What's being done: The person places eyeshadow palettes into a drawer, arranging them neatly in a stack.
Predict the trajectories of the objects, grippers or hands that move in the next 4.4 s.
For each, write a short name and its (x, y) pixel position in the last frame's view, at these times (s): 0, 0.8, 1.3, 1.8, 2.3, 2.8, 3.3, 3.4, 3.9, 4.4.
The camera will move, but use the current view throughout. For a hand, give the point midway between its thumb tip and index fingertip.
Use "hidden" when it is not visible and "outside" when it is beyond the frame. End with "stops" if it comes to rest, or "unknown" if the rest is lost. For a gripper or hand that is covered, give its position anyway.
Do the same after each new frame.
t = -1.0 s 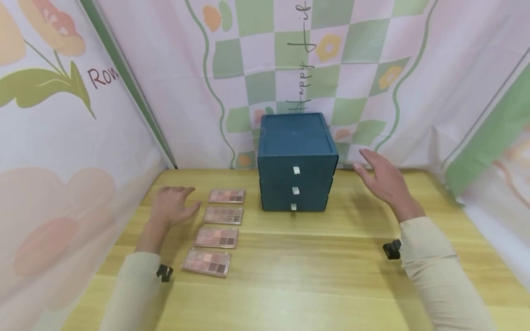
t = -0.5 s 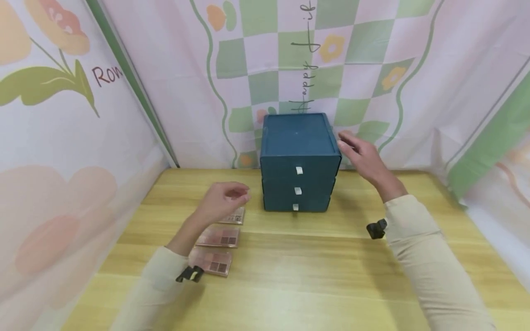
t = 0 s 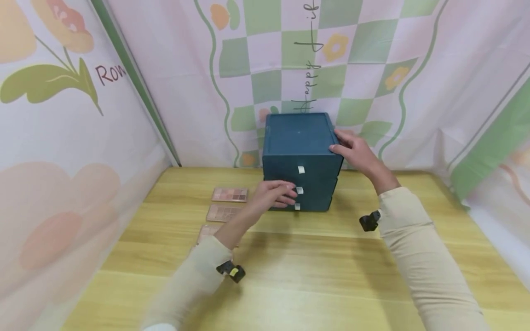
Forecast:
teal plastic drawer with white pull tab: (302, 165) (302, 165) (302, 166) (303, 170) (304, 177) (306, 184) (307, 192) (306, 194) (308, 207) (310, 219)
left hand: (304, 186) (318, 170) (317, 173) (318, 177) (320, 185) (321, 194) (321, 204) (321, 207) (325, 218) (327, 230)

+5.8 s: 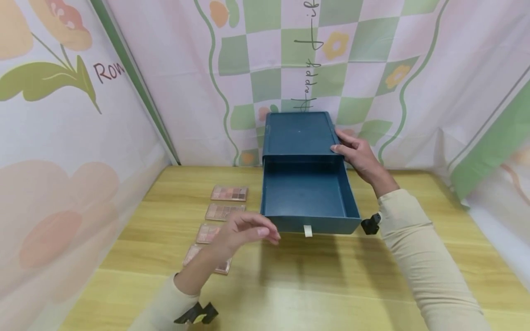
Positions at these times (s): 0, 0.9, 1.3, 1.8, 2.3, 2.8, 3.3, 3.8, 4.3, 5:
pink eyeshadow palette: (229, 193) (229, 193) (229, 193) (229, 193) (232, 192) (231, 193) (231, 191) (232, 186) (233, 181) (233, 174)
left hand: (284, 232) (221, 171) (220, 181) (228, 190) (230, 193) (231, 194) (229, 196) (230, 191) (229, 186) (228, 181)

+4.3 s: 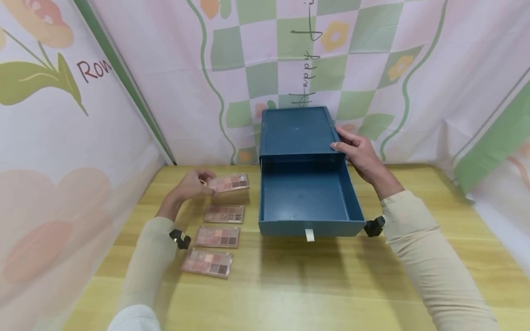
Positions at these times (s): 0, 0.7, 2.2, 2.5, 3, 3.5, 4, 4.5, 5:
pink eyeshadow palette: (229, 183) (228, 177) (268, 177) (285, 180) (305, 185) (315, 191) (318, 195) (314, 195) (314, 194)
left hand: (226, 186) (225, 182) (260, 181) (277, 183) (299, 187) (312, 191) (314, 195) (311, 195) (292, 174)

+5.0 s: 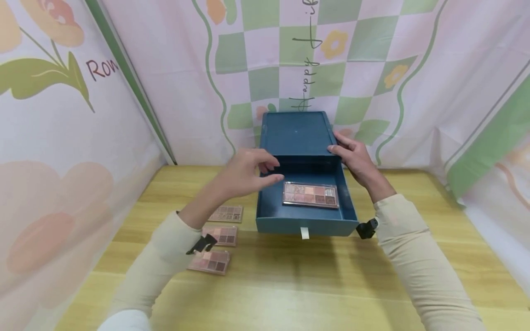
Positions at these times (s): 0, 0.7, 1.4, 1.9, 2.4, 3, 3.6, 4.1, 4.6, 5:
beige-brown eyeshadow palette: (226, 214) (226, 214) (226, 214) (226, 214) (223, 213) (223, 213) (223, 209) (223, 202) (220, 197) (220, 195)
left hand: (291, 173) (235, 171) (216, 194) (220, 207) (224, 213) (225, 214) (223, 211) (222, 205) (219, 200) (218, 197)

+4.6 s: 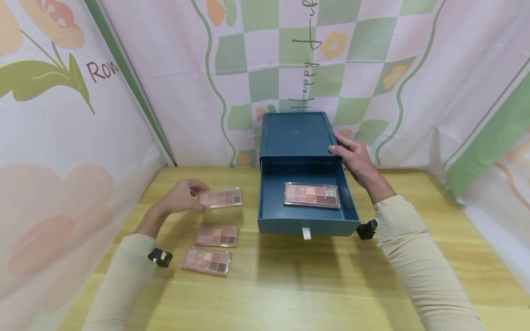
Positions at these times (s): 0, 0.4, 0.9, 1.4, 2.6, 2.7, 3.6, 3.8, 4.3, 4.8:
beige-brown eyeshadow palette: (220, 198) (220, 196) (219, 189) (231, 183) (292, 182) (296, 183) (311, 191) stops
left hand: (219, 201) (219, 198) (216, 194) (226, 189) (288, 183) (292, 184) (309, 191) (310, 191) (311, 189) (303, 185)

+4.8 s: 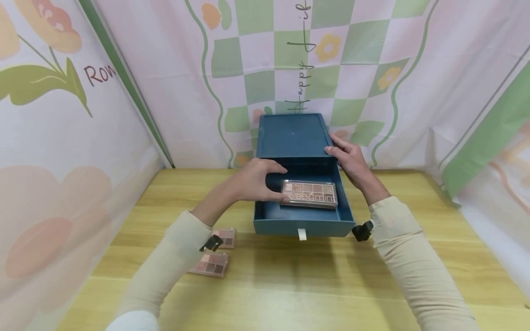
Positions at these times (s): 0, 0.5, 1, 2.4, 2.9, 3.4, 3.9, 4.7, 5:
pink eyeshadow palette: (224, 239) (224, 239) (224, 239) (224, 239) (224, 238) (225, 237) (225, 238) (227, 229) (230, 229)
left hand: (299, 186) (272, 179) (250, 195) (213, 228) (214, 235) (214, 238) (214, 238) (212, 235) (212, 235)

